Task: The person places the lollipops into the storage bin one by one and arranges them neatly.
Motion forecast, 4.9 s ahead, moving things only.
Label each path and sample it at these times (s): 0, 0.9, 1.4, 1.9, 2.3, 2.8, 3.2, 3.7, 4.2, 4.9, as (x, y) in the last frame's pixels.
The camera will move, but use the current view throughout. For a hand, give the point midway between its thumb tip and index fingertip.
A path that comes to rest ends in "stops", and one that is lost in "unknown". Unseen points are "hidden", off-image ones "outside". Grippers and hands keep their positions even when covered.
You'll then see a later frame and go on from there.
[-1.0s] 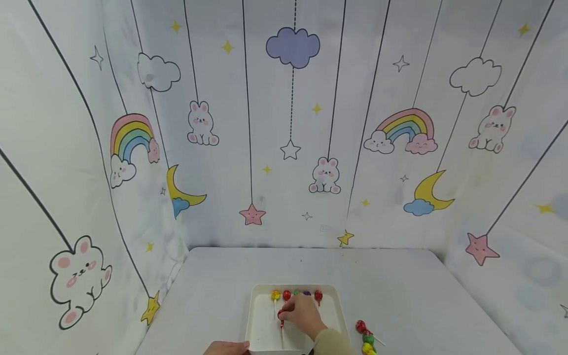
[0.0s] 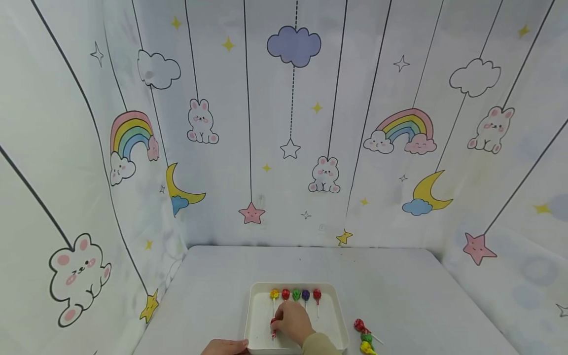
red lollipop: (360, 326) (360, 326) (360, 326) (360, 326) (359, 325) (361, 320) (360, 306) (325, 295) (292, 309) (287, 324)
right hand: (274, 326) (281, 319) (328, 302) (360, 316) (360, 325) (360, 319) (358, 307) (325, 294) (294, 309) (287, 325)

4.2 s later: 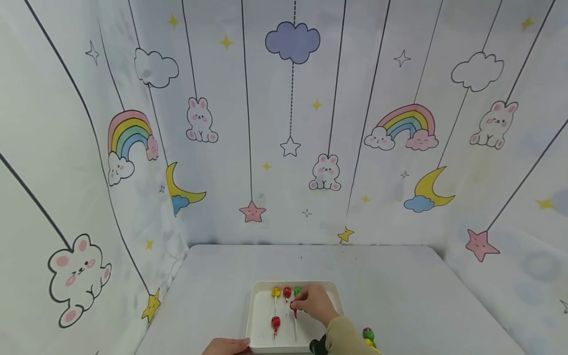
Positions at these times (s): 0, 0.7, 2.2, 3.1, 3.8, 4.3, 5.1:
red lollipop: (294, 308) (288, 323) stops
green lollipop: (368, 334) (368, 334) (368, 334) (368, 334) (369, 333) (369, 327) (336, 304)
right hand: (295, 307) (288, 323) (302, 313) (367, 319) (368, 333) (369, 325) (337, 302)

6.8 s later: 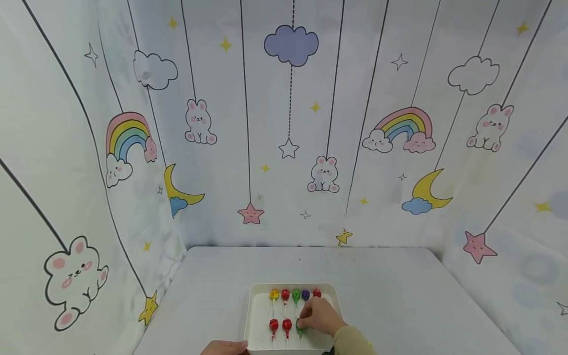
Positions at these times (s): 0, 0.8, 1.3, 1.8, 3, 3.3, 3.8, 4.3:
yellow lollipop: (368, 348) (368, 348) (368, 348) (368, 348) (366, 347) (366, 346) (361, 330) (342, 315)
right hand: (300, 325) (303, 321) (334, 300) (364, 305) (367, 348) (367, 347) (360, 330) (342, 315)

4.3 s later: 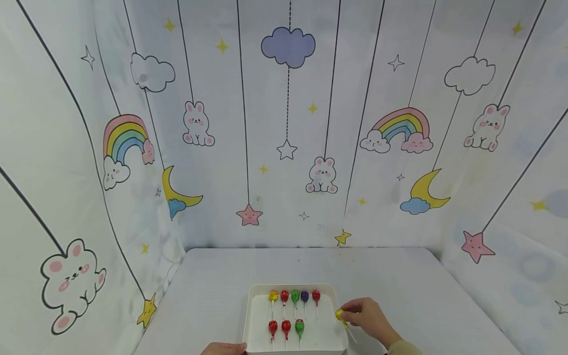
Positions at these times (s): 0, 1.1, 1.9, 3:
yellow lollipop: (341, 316) (311, 317) (311, 327) (311, 329)
right hand: (342, 316) (314, 316) (314, 327) (315, 327)

